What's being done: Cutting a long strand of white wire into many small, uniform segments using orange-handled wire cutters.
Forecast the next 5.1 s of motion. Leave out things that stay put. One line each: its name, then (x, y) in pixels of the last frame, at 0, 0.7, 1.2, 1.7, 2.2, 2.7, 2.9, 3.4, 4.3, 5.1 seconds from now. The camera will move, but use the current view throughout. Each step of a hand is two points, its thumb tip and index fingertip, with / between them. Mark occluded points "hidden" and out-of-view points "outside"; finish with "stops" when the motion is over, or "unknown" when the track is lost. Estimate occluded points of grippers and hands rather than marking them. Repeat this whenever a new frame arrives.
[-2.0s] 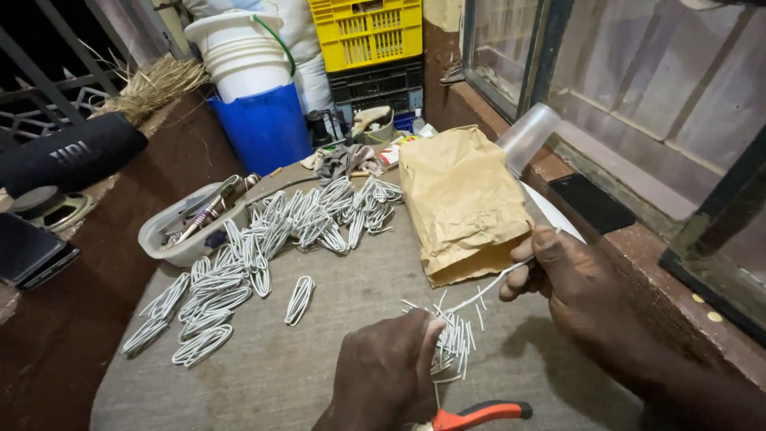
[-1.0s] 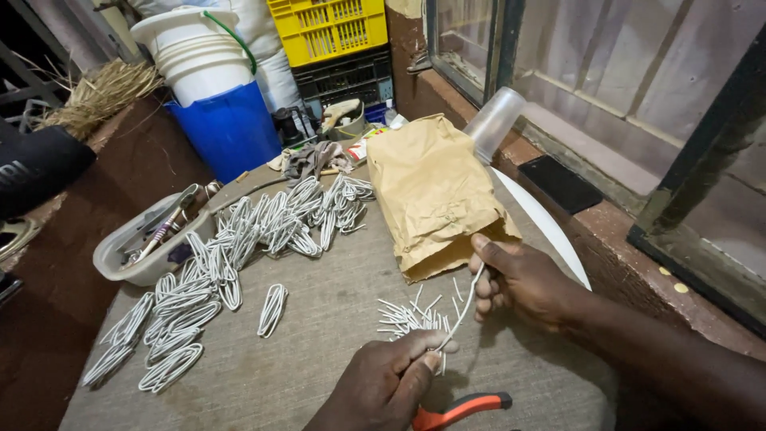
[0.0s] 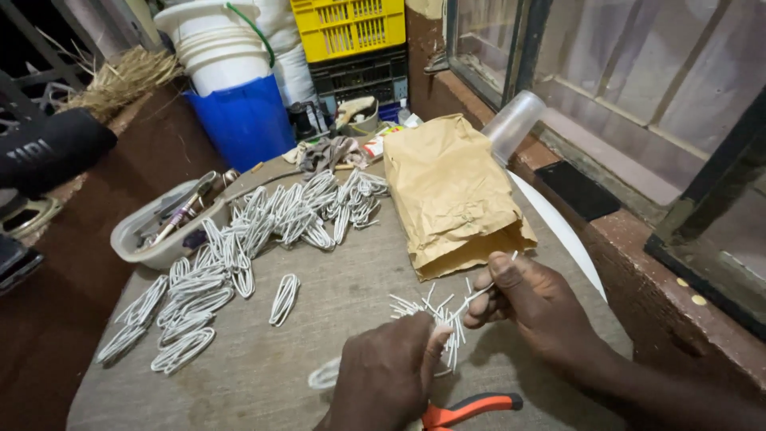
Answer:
orange-handled wire cutters: (445, 417) (445, 417) (445, 417) (445, 417) (445, 417) (444, 430) (440, 415) (494, 322) (494, 298) (449, 320)
long white wire strand with coiled end: (462, 306) (453, 305) (445, 304) (438, 310) (416, 315) (397, 297) (388, 299) (391, 295) (396, 307) (410, 302)
left hand: (447, 333)/(426, 349) (436, 329)/(416, 346) (427, 327)/(403, 347) (419, 332)/(397, 341) (407, 324)/(407, 318) (388, 313)/(379, 322) (373, 316)/(370, 323) (382, 307)/(375, 307) (384, 320)/(375, 342) (403, 316)/(398, 325)
right hand: (497, 260)/(473, 287) (493, 274)/(470, 293) (480, 277)/(465, 262) (477, 310)/(468, 291) (457, 315)/(462, 276) outside/(472, 407) (498, 422)/(479, 397) (530, 322)/(525, 327) (511, 310)/(523, 309) (451, 345)/(452, 333)

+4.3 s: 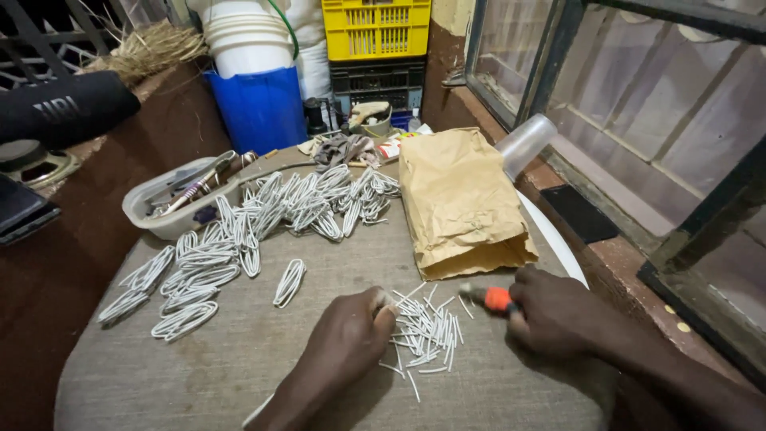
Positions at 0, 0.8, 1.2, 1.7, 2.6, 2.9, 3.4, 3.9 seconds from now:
orange-handled wire cutters: (498, 299) (456, 313) (446, 309) (445, 331) (441, 340) (441, 336) (437, 336) (430, 324)
long white wire strand with coiled end: (403, 298) (417, 295) (413, 291) (391, 313) (403, 315) (397, 313) (393, 301) (394, 289)
left hand: (390, 309)/(379, 329) (409, 307)/(402, 316) (406, 309)/(406, 299) (401, 321)/(405, 315) (402, 325)/(406, 306) (402, 323)/(400, 321) (392, 316)/(402, 319) (386, 306)/(383, 317)
right hand: (510, 315)/(520, 316) (451, 340)/(451, 330) (448, 336)/(466, 321) (452, 356)/(436, 312) (429, 343)/(434, 335) (426, 343)/(433, 345) (445, 360)/(433, 319) (431, 358)/(441, 328)

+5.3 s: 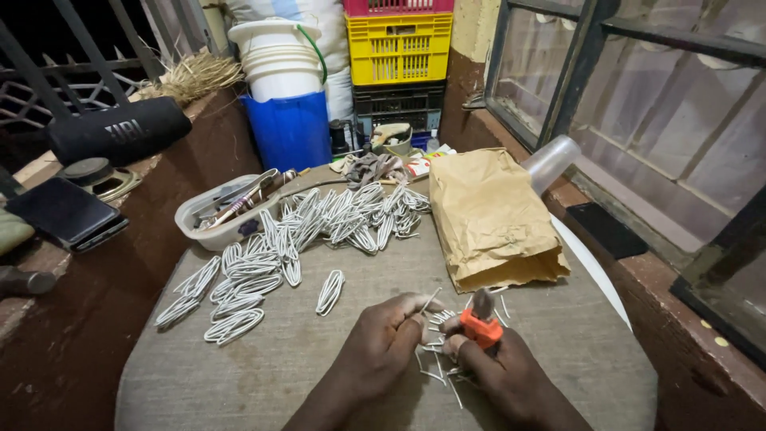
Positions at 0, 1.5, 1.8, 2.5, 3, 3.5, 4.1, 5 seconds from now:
orange-handled wire cutters: (481, 326) (468, 329) (461, 328) (465, 335) (471, 333) (478, 337) (480, 347) (464, 337)
long white wire strand with coiled end: (427, 303) (425, 289) (434, 292) (435, 314) (436, 317) (439, 316) (444, 305) (440, 310)
left hand: (422, 318)/(446, 312) (418, 304)/(432, 301) (418, 311)/(428, 306) (431, 322)/(434, 326) (435, 328)/(438, 315) (433, 326)/(435, 339) (430, 322)/(441, 330) (433, 321)/(436, 334)
right hand: (450, 342)/(441, 342) (452, 349)/(463, 341) (443, 343)/(447, 309) (448, 353)/(453, 331) (455, 344)/(460, 330) (456, 355)/(464, 370) (467, 371)/(468, 349) (446, 352)/(451, 337)

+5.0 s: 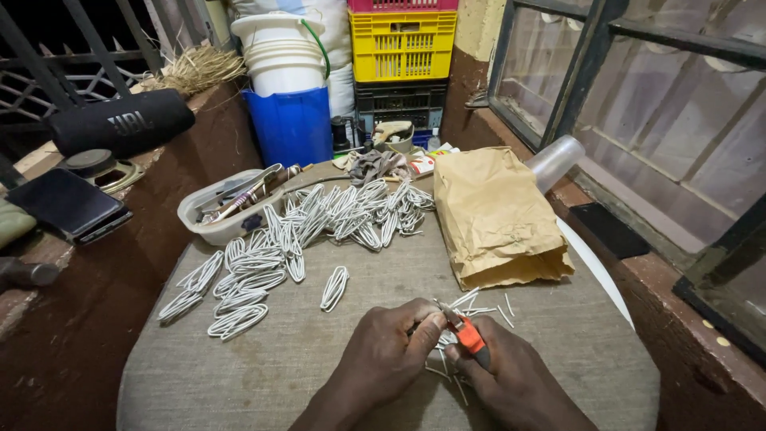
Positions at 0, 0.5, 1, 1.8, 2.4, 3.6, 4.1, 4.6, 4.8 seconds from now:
orange-handled wire cutters: (469, 336) (472, 348) (480, 350) (448, 416) stops
long white wire strand with coiled end: (446, 309) (436, 321) (422, 315) (423, 330) (445, 330) (464, 315) (497, 328) (490, 335) (484, 335)
left hand: (440, 319)/(441, 333) (447, 334)/(449, 345) (440, 323)/(444, 330) (433, 352)/(439, 323) (456, 353)/(456, 328) (431, 331)/(450, 315) (470, 367)/(441, 354) (471, 351)/(429, 341) (471, 348)/(434, 340)
right hand: (451, 351)/(455, 336) (449, 361)/(460, 381) (469, 375)/(488, 390) outside (454, 329)/(463, 347) (500, 304)/(501, 332) (524, 296)/(508, 310) (529, 305)/(513, 320) (517, 301)/(506, 322)

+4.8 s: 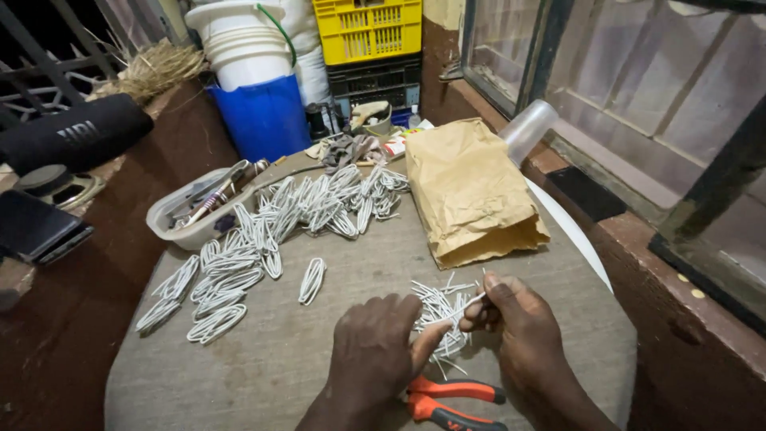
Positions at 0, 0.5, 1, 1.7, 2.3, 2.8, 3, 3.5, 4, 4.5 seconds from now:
orange-handled wire cutters: (426, 397) (426, 397) (426, 397) (428, 397) (494, 350) (527, 362) (533, 349) (489, 320) (465, 319) (471, 326)
long white wire strand with coiled end: (458, 311) (458, 310) (455, 310) (419, 283) (415, 278) (426, 303) (430, 302) (430, 292) (433, 300) (436, 309)
left hand: (446, 326)/(409, 322) (443, 321)/(413, 332) (441, 321)/(409, 320) (404, 304)/(409, 297) (406, 299)/(414, 296) (425, 313)/(412, 339) (426, 312)/(425, 344) (430, 304)/(435, 320) (427, 310)/(433, 333) (436, 317)/(449, 329)
right hand: (489, 275)/(481, 296) (497, 289)/(479, 296) (492, 294)/(472, 300) (449, 425)/(467, 405) (511, 359)/(504, 352) (537, 407)/(552, 353) (559, 371)/(549, 358) (495, 346)/(498, 356) (472, 345)/(471, 338) (461, 353)/(457, 321)

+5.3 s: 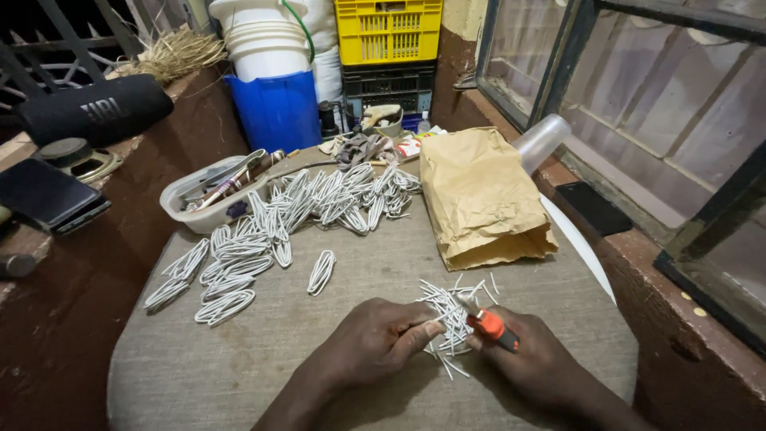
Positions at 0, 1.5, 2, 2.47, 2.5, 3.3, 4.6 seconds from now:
orange-handled wire cutters: (492, 324) (473, 325) (483, 313) (489, 331) (486, 332) (464, 324) (464, 322)
long white wire strand with coiled end: (440, 317) (434, 309) (420, 307) (421, 301) (422, 301) (414, 302) (417, 297)
left hand: (436, 328)/(435, 336) (433, 315)/(420, 336) (428, 309)/(432, 314) (419, 311)/(433, 299) (419, 310)/(433, 297) (427, 308)/(426, 297) (435, 307)/(422, 299)
right hand: (467, 341)/(486, 355) (455, 343)/(478, 342) (457, 328)/(469, 343) (483, 351)/(489, 339) (481, 350)/(491, 339) (467, 344)/(473, 327) (463, 340)/(466, 336)

